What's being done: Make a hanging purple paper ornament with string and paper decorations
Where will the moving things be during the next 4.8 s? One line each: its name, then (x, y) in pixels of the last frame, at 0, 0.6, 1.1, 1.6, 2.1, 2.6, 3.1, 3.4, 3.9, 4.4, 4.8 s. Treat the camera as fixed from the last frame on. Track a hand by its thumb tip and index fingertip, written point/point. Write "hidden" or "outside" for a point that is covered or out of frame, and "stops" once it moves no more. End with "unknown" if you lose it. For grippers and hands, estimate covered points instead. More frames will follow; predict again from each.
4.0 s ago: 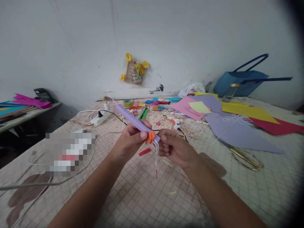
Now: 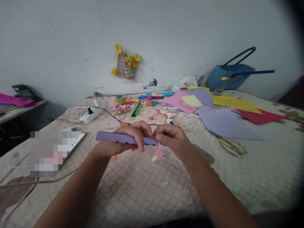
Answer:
purple paper tube with strings and tags: (127, 139) (127, 138) (125, 138) (120, 141) (121, 138) (119, 138) (133, 120) (132, 119) stops
left hand: (143, 149)/(141, 155) (142, 148)/(141, 153) (140, 148)/(137, 153) (128, 150)/(122, 160) (127, 146)/(124, 157) (125, 146)/(128, 156) (144, 142)/(148, 123) (148, 129)/(147, 125) (148, 128)/(146, 123) (153, 131)/(150, 124) (151, 127)/(148, 125)
right hand: (155, 137)/(154, 139) (156, 130)/(157, 135) (165, 118)/(167, 129) (160, 132)/(161, 124) (149, 156)/(150, 144) (149, 151)/(150, 142) (159, 137)/(159, 130) (158, 138)/(154, 134) (156, 136)/(162, 121) (155, 134)/(156, 125) (152, 136)/(150, 126)

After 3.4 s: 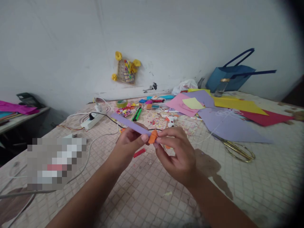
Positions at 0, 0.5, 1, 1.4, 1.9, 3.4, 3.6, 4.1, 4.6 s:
purple paper tube with strings and tags: (133, 126) (133, 125) (132, 127) (131, 125) (130, 132) (131, 130) (130, 130) (121, 120) (137, 117)
left hand: (149, 137)/(148, 132) (149, 135)/(147, 130) (155, 138)/(151, 130) (152, 134)/(149, 132) (155, 136)/(152, 135) (152, 135)/(144, 127) (151, 135)/(143, 127) (143, 128)/(136, 121) (150, 138)/(151, 132)
right hand: (160, 145)/(156, 142) (158, 143)/(163, 127) (156, 141)/(157, 132) (153, 143)/(152, 133) (158, 143)/(155, 140) (157, 142)/(158, 134) (158, 142)/(158, 133) (168, 120)/(170, 123) (163, 127)/(161, 130)

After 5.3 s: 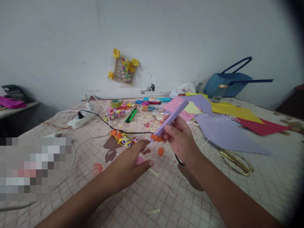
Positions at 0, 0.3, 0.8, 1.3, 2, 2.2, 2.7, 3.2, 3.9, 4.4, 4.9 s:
purple paper tube with strings and tags: (172, 118) (185, 111) (187, 111) (188, 111) (195, 107) (196, 107) (197, 106) (197, 106) (197, 107) (191, 108) (185, 112)
left hand: (153, 162)/(154, 149) (149, 161)/(151, 150) (158, 164)/(153, 145) (165, 175)/(161, 172) (155, 157)/(145, 162) (155, 157)/(146, 163) (154, 155)/(145, 161) (154, 155)/(145, 160) (153, 155)/(145, 160) (151, 154)/(144, 159) (140, 152)/(139, 153)
right hand: (164, 127)/(166, 123) (180, 115)/(182, 113) (186, 114)/(184, 110) (185, 113)/(183, 109) (192, 106)/(195, 109) (193, 105)/(195, 108) (195, 104)/(197, 108) (196, 103)/(197, 108) (195, 104)/(195, 108) (191, 106)/(192, 110) (185, 108)/(186, 110)

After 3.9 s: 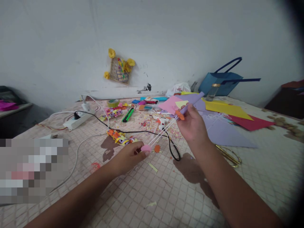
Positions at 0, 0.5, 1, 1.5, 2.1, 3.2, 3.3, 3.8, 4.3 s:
purple paper tube with strings and tags: (190, 105) (184, 107) (179, 110) (160, 122) (155, 128) (149, 132) (148, 133) (156, 131) (157, 127)
multicolored decorated paper ornament: (120, 138) (120, 138) (120, 138) (121, 141) (122, 139) (122, 133) (123, 133) (125, 134) (124, 135)
left hand: (149, 152)/(142, 157) (148, 151)/(141, 156) (137, 149)/(136, 150) (118, 142)/(124, 138) (119, 138)/(126, 135) (117, 135)/(125, 135) (118, 135)/(126, 135) stops
right hand: (188, 103)/(189, 107) (184, 104)/(185, 108) (179, 107)/(180, 108) (160, 121)/(161, 113) (151, 132)/(154, 129) (149, 130)/(145, 127) (149, 130)/(145, 126) (158, 130)/(149, 121) (158, 127)/(153, 118)

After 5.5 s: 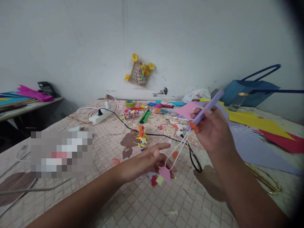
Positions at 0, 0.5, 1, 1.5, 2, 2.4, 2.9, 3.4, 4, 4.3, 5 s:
purple paper tube with strings and tags: (205, 110) (183, 118) (166, 130) (162, 134) (162, 134) (166, 130) (187, 122) (191, 124) (191, 118) (191, 119) (195, 118)
multicolored decorated paper ornament: (143, 139) (143, 139) (143, 143) (145, 146) (145, 145) (145, 145) (144, 140) stops
left hand: (159, 150)/(172, 148) (157, 144)/(159, 138) (142, 155)/(151, 152) (145, 159)/(152, 159) (147, 158)/(152, 158) (146, 158)/(151, 160) (153, 148)/(158, 150) (173, 155)/(173, 153) (178, 155)/(174, 155) (186, 158)/(173, 154) (186, 156)/(177, 147)
right hand: (203, 110)/(204, 108) (180, 119)/(183, 116) (164, 129)/(165, 124) (159, 135)/(159, 127) (160, 134)/(160, 126) (163, 131)/(165, 124) (187, 120)/(184, 112) (194, 123)/(187, 112) (189, 117)/(194, 112) (190, 116)/(195, 113) (194, 115)/(198, 111)

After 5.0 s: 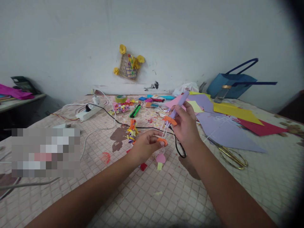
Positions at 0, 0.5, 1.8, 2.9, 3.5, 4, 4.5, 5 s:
purple paper tube with strings and tags: (177, 108) (178, 109) (180, 107) (183, 105) (184, 105) (181, 107) stops
left hand: (169, 144)/(162, 137) (167, 141)/(161, 142) (170, 147)/(166, 148) (169, 141)/(161, 141) (168, 142)/(162, 137) (166, 141)/(162, 133) (166, 140)/(157, 137) (166, 139)/(163, 139)
right hand: (176, 105)/(180, 102) (177, 105)/(182, 102) (178, 105)/(182, 102) (182, 103)/(186, 101) (182, 103)/(187, 101) (180, 104)/(185, 102) (180, 105)/(185, 101) (178, 106)/(183, 101)

